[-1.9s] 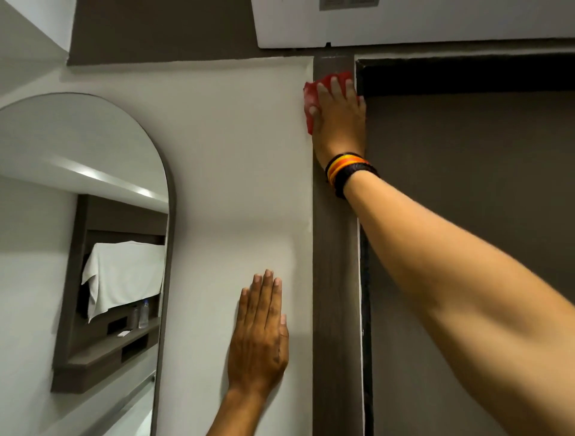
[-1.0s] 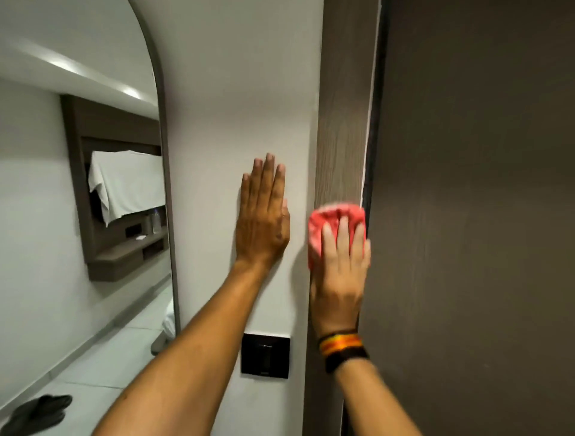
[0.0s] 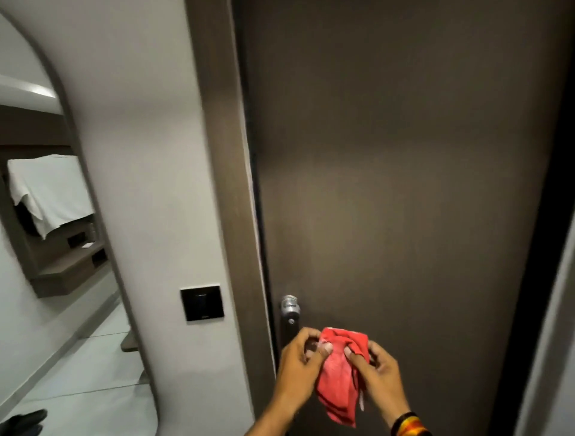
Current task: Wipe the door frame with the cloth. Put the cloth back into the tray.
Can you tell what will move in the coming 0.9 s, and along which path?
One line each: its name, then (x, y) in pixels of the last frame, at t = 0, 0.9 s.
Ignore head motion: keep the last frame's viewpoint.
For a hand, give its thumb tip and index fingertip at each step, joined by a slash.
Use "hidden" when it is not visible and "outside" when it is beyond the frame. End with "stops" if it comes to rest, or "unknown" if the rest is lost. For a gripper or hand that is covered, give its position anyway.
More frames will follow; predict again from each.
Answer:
red cloth: (341, 373) outside
left hand: (329, 345)/(326, 342) outside
right hand: (344, 357)/(344, 346) outside

